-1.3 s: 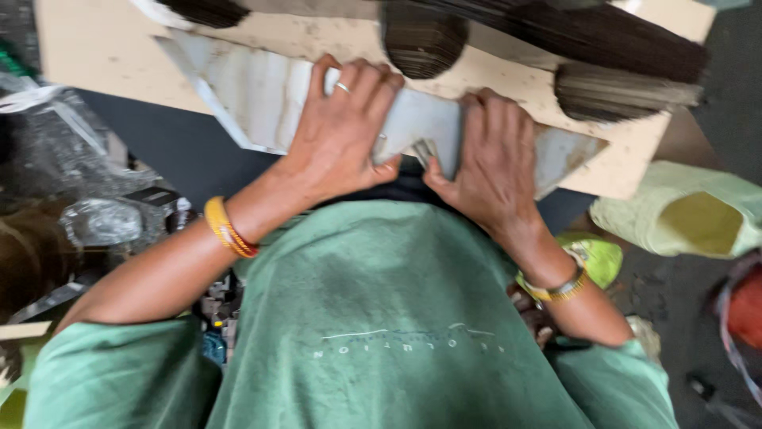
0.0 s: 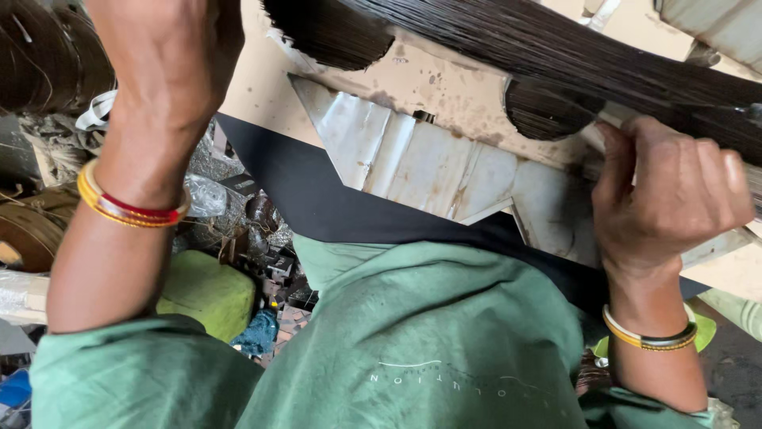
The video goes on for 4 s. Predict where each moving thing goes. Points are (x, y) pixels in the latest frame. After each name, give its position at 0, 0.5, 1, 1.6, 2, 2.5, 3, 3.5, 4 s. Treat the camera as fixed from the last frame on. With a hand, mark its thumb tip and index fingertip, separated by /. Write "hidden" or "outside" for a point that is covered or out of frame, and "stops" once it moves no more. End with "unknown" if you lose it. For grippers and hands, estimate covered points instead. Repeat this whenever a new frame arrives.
long thin grey metal strip: (446, 48) (456, 68) (458, 52) (483, 64) hidden hidden hidden hidden hidden
left hand: (195, 17)/(208, 11) (195, 20)/(205, 23) outside/(171, 8) (270, 9)/(283, 2) (559, 89)/(577, 74) (556, 70)/(592, 52) (479, 76)/(493, 13) (519, 78)/(569, 4) (479, 213)/(502, 135)
right hand: (625, 140)/(640, 141) (628, 155)/(633, 152) (622, 157)/(654, 148) (677, 141)/(722, 148) (684, 132)/(720, 136) (651, 141)/(721, 131) (693, 169)/outside (695, 163)/outside (525, 221)/(575, 160)

